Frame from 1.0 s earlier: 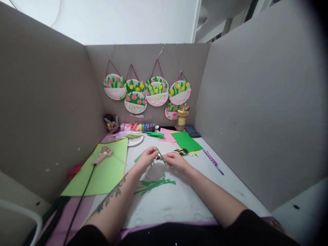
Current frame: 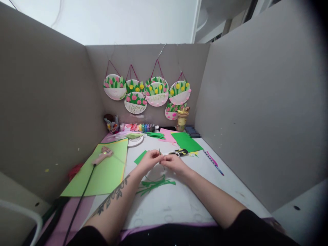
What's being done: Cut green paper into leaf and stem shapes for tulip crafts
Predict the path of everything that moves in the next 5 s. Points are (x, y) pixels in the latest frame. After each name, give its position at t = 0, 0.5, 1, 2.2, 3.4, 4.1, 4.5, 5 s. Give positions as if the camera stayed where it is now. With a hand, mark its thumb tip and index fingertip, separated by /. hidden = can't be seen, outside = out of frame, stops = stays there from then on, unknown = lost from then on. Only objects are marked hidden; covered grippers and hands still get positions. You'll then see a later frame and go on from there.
green paper leaf cutout: (160, 153) (160, 154) (159, 156) (158, 153) (159, 139) (155, 139) stops
left hand: (165, 156)/(160, 160) (163, 155)/(160, 160) (156, 151)/(154, 154) (159, 151)/(153, 155) (146, 145)/(144, 148) (146, 152)/(145, 154) stops
right hand: (160, 162)/(161, 165) (162, 159)/(161, 163) (162, 160)/(161, 163) (163, 158)/(165, 159) (164, 141)/(167, 141) unknown

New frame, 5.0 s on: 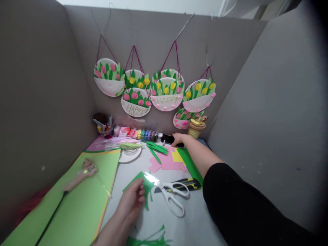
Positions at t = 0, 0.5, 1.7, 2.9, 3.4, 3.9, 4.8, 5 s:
black smartphone: (172, 140) (172, 140) (236, 224) (249, 232) (251, 232) (245, 221) (246, 223) (246, 219)
left hand: (143, 179)/(141, 184) (143, 180)/(141, 184) (150, 187)/(149, 191) stops
right hand: (172, 147)/(172, 137) (171, 147)/(171, 136) (227, 222)/(243, 218) outside/(252, 239) outside/(256, 227) (241, 234)/(255, 212) (242, 235)/(258, 213) (244, 231)/(259, 211)

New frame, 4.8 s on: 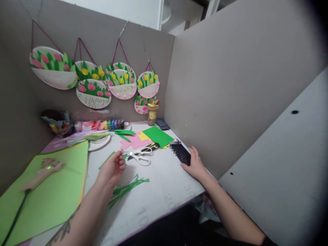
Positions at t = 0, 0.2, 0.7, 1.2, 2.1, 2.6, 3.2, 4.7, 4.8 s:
left hand: (122, 153)/(121, 153) (122, 153)/(121, 153) (122, 153)/(121, 153) (122, 153)/(121, 154) (128, 165)/(132, 163) stops
right hand: (183, 163)/(189, 148) (184, 161)/(189, 147) (186, 161)/(186, 154) (182, 155)/(182, 148) (186, 163)/(183, 164) (195, 156)/(192, 153) (195, 157)/(193, 151) (195, 160)/(191, 159) (194, 160)/(191, 158)

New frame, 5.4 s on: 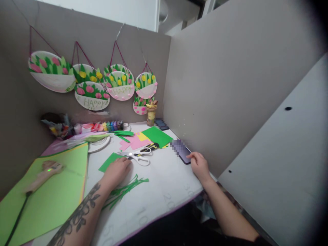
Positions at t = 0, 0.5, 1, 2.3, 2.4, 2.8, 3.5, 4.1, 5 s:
right hand: (194, 159)/(189, 158) (193, 159)/(188, 158) (193, 160)/(188, 160) (182, 160)/(189, 150) (183, 160)/(189, 150) (184, 160)/(189, 149) (184, 161)/(186, 152) stops

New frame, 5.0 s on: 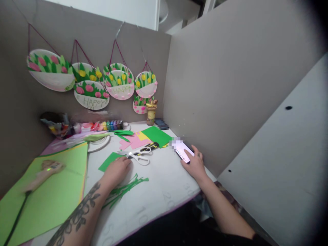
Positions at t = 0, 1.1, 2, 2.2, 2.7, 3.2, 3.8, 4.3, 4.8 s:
white scissors: (137, 156) (137, 156) (137, 156) (137, 156) (137, 156) (137, 156) (137, 156) (136, 159) (152, 141)
black smartphone: (182, 151) (183, 151) (177, 147) (177, 148) (176, 147) (177, 147) (183, 153) stops
small green paper rectangle: (109, 161) (109, 161) (109, 161) (109, 161) (109, 161) (109, 161) (116, 164) (117, 161) (116, 160)
left hand: (128, 165)/(131, 164) (129, 165)/(131, 164) (128, 166)/(131, 164) (128, 166)/(131, 165) (128, 167)/(131, 164) (128, 166)/(131, 165) (109, 163)/(110, 166) (117, 171)/(114, 167) (116, 169)/(118, 169)
right hand: (184, 160)/(185, 151) (184, 160)/(186, 152) (177, 154)/(181, 142) (176, 154)/(179, 141) (174, 151)/(179, 139) (179, 154)/(179, 148) (149, 152)/(147, 150) (142, 161)/(140, 156) (160, 139)/(158, 135)

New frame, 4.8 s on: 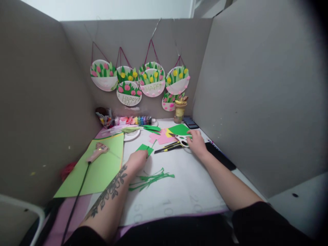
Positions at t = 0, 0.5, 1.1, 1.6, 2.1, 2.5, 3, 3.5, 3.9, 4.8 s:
black and yellow utility knife: (171, 147) (171, 147) (171, 147) (171, 147) (171, 147) (171, 147) (173, 157) (171, 133) (173, 133) (177, 136)
small green paper rectangle: (145, 150) (149, 151) (143, 152) (139, 152) (139, 152) (135, 148) (137, 150) (138, 142) (145, 148) (152, 151)
thin green paper scrap: (154, 143) (155, 145) (151, 145) (153, 141) (150, 152) (154, 152) hidden hidden hidden hidden
left hand: (144, 158)/(146, 158) (146, 153)/(148, 149) (137, 151)/(136, 147) (133, 150)/(132, 146) (132, 150)/(132, 146) (130, 146)/(129, 142) (132, 147)/(131, 143) (130, 141)/(131, 138) (136, 144)/(138, 141) (144, 144)/(145, 142)
right hand: (188, 137)/(187, 133) (182, 140)/(180, 140) (156, 144)/(153, 144) (159, 140)/(159, 142) (157, 149)/(157, 150) (161, 155)/(158, 154) (181, 155)/(172, 152) (175, 140)/(174, 135) (177, 139)/(178, 136) (159, 151)/(159, 153)

